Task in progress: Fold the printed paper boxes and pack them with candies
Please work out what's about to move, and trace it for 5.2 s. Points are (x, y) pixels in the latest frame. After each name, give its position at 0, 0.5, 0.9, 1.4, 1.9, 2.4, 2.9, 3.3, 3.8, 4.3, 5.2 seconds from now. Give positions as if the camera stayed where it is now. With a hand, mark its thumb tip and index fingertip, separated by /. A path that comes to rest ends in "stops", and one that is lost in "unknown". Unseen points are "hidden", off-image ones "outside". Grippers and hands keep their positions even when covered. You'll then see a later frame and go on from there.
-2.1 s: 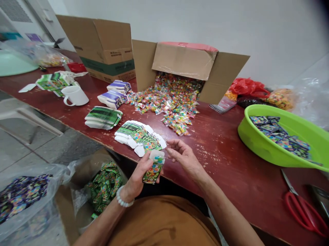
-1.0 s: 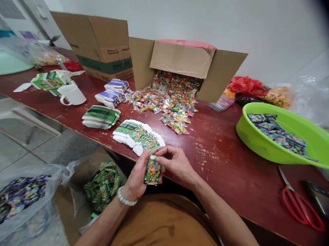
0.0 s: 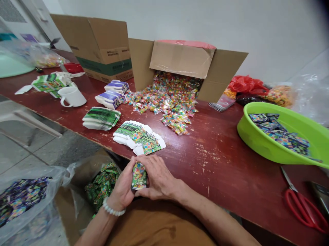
green printed paper box: (150, 145) (150, 145) (148, 143) (153, 173) (158, 176) (155, 167) (156, 171) (160, 157) (161, 165) (158, 171) (156, 169)
left hand: (139, 158)/(147, 155) (108, 164)/(102, 156) (145, 150)/(141, 137) (156, 179)/(169, 176) (158, 177)/(170, 177) (168, 179)/(166, 182) (169, 181)/(163, 180) (166, 162)/(164, 156) (161, 159)/(155, 151) (159, 156)/(152, 154) (151, 148)/(165, 163)
right hand: (137, 194)/(135, 161) (156, 149)/(163, 141) (163, 145)/(163, 145) (159, 154)/(156, 154) (163, 152)/(160, 148) (161, 165)/(159, 162) (162, 169)/(161, 158) (165, 152)/(164, 156) (164, 151)/(164, 152) (161, 154)/(161, 154) (158, 153)/(158, 155)

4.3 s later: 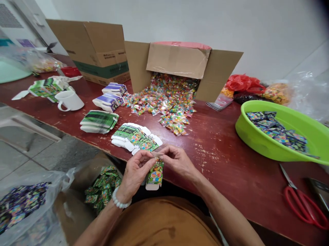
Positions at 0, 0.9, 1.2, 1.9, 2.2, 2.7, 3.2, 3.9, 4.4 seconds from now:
green printed paper box: (155, 174) (152, 171) (151, 174) (134, 198) (131, 181) (156, 170) (155, 169) (153, 174) (152, 172)
small clear candy packet: hidden hidden hidden (188, 133) (185, 138) (163, 155) (158, 160) hidden hidden
left hand: (157, 158)/(150, 156) (149, 151)/(163, 164) (152, 152)/(160, 153) (135, 197)/(137, 186) (137, 180)/(142, 173) (159, 174)/(163, 160) (162, 167)/(164, 158) (153, 153)/(162, 158) (147, 149)/(164, 152)
right hand: (158, 156)/(159, 156) (155, 155)/(155, 158) (154, 165)/(153, 164) (189, 136)/(191, 136) (189, 138)/(188, 137) (163, 153)/(165, 152) (162, 156)/(159, 157) (158, 161)/(157, 163) (155, 160)/(155, 161)

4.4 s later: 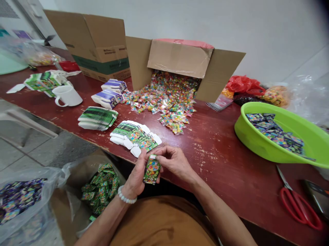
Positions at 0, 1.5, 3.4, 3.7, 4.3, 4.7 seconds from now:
green printed paper box: (147, 143) (146, 144) (147, 166) (154, 158) (154, 170) (149, 174)
left hand: (147, 148)/(163, 151) (90, 169)/(80, 162) (158, 166)/(158, 169) (159, 162)/(157, 154) (153, 158)/(152, 157) (153, 157)/(146, 150)
right hand: (155, 159)/(154, 159) (149, 151)/(149, 136) (152, 163)/(152, 149) (158, 154)/(157, 151) (158, 153)/(162, 157) (157, 157)/(157, 160)

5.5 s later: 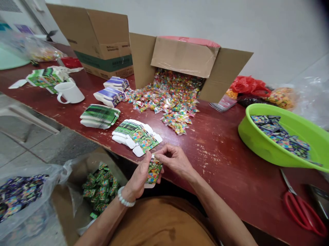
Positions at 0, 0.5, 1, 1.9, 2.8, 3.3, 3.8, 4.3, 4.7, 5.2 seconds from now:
green printed paper box: (153, 171) (153, 172) (152, 174) (136, 174) (154, 171) (153, 172) (151, 170) (145, 167) (144, 165) (91, 174)
left hand: (150, 151)/(164, 164) (153, 150)/(163, 167) (153, 151)/(161, 158) (145, 174)/(145, 170) (158, 157)/(163, 157) (151, 149)/(163, 149) (152, 152)/(157, 147) (144, 150)/(151, 146) (144, 152)/(152, 149) (90, 161)/(90, 160)
right hand: (155, 155)/(157, 158) (155, 157)/(157, 158) (157, 159)/(151, 158) (180, 138)/(179, 134) (158, 160)/(156, 153) (157, 160)/(157, 162) (147, 190)/(149, 158) (143, 187)/(144, 149) (143, 181)/(144, 149) (149, 150)/(156, 131)

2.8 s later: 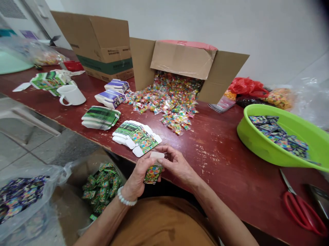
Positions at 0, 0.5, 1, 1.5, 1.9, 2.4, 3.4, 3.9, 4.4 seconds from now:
green printed paper box: (153, 171) (152, 171) (151, 169) (144, 167) (144, 165) (92, 174) (125, 173) hidden hidden
green printed paper box: (148, 143) (148, 143) (148, 143) (148, 143) (148, 143) (148, 143) (148, 143) (148, 143) (147, 153)
left hand: (157, 157)/(162, 157) (150, 149)/(163, 149) (151, 153)/(156, 147) (143, 150)/(151, 147) (143, 152)/(151, 150) (91, 162)/(91, 160) (127, 160)/(128, 157) (101, 164)/(94, 158) (143, 153)/(145, 150)
right hand: (157, 160)/(155, 153) (156, 160)/(157, 162) (147, 190)/(149, 158) (142, 187)/(144, 150) (143, 180)/(144, 149) (148, 150)/(156, 132) (124, 190)/(122, 156) (149, 147)/(158, 138) (157, 140)/(160, 142)

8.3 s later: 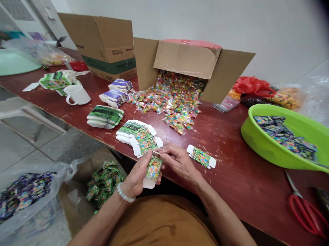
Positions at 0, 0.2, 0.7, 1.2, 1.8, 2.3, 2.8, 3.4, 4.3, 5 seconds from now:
green printed paper box: (153, 169) (155, 169) (156, 171) (144, 186) (149, 168) (151, 167) (151, 172) (152, 171) (148, 164) (145, 171)
small clear candy packet: hidden hidden hidden (181, 131) (164, 151) hidden hidden hidden hidden hidden
left hand: (154, 150)/(163, 155) (155, 149)/(165, 155) (158, 151)/(163, 148) (145, 180)/(144, 172) (153, 170)/(158, 158) (156, 160)/(160, 156) (154, 153)/(160, 158) (153, 150)/(164, 149) (147, 148)/(153, 144) (145, 156)/(151, 151)
right hand: (160, 156)/(159, 158) (159, 154)/(159, 154) (159, 159)/(160, 161) (182, 134)/(181, 134) (168, 147)/(165, 149) (164, 147)/(164, 143) (158, 157)/(158, 160) (157, 158)/(161, 162) (153, 176)/(145, 152) (152, 183)/(145, 159)

